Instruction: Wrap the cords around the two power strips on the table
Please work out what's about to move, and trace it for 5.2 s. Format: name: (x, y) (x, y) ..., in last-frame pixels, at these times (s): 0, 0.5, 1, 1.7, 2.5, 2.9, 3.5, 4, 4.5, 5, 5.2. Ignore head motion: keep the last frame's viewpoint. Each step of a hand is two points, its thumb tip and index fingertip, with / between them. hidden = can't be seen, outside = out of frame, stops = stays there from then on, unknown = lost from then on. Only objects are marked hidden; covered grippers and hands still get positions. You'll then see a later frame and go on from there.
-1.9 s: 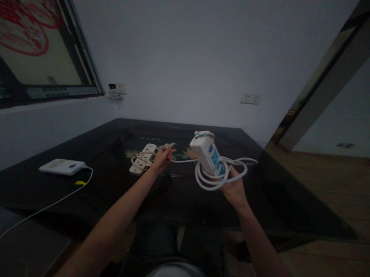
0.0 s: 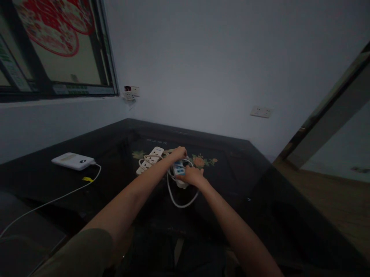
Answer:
white power strip with blue sockets and cord: (180, 170) (174, 167) (174, 168) (171, 168) stops
right hand: (176, 175)/(186, 170) (168, 177)/(178, 167) (180, 176)/(183, 167) (196, 172)/(192, 171) (195, 172)/(191, 171) (191, 177)/(187, 179) stops

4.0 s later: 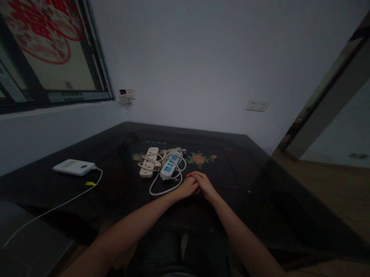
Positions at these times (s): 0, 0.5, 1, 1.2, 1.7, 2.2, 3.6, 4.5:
white power strip with blue sockets and cord: (170, 166) (170, 166) (170, 166) (170, 166) (170, 166) (170, 166) (173, 164) (196, 174)
left hand: (200, 182)/(199, 191) (200, 183)/(199, 191) (200, 183)/(199, 191) (200, 183)/(199, 191) (201, 183)/(199, 191) (200, 183)/(199, 192) (175, 174)/(178, 158) (195, 184)/(200, 163)
right hand: (192, 174)/(187, 177) (192, 174)/(187, 177) (192, 175)/(187, 177) (192, 175)/(187, 177) (192, 175)/(187, 177) (192, 174)/(188, 177) (193, 170)/(191, 174) (209, 163)/(209, 161)

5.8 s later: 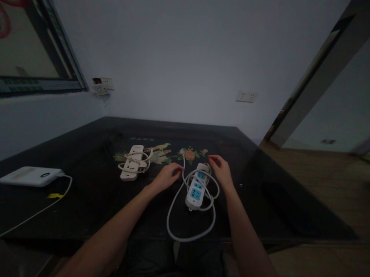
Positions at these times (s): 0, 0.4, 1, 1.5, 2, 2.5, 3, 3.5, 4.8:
white power strip with blue sockets and cord: (198, 186) (197, 187) (198, 188) (199, 180) (202, 163) (199, 165) (196, 167) (188, 173) (190, 177)
left hand: (180, 171)/(185, 170) (179, 175)/(185, 172) (181, 177)/(185, 174) (182, 171)/(185, 171) (183, 167)/(186, 166) (185, 172)/(185, 172) (190, 184)/(190, 183) (187, 199)/(186, 199) (166, 207)/(168, 206)
right hand: (209, 160)/(208, 158) (206, 179)/(196, 174) (207, 195)/(191, 183) (200, 189)/(193, 173) (200, 170)/(201, 154) (196, 173)/(198, 156) (192, 175)/(194, 158) (181, 184)/(181, 169) (219, 188)/(216, 184)

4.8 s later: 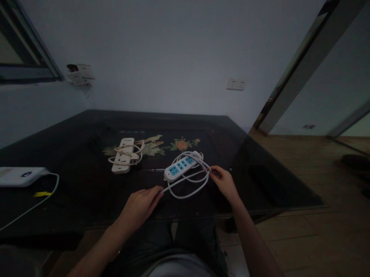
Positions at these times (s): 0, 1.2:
left hand: (160, 194)/(162, 193) (182, 182)/(180, 187)

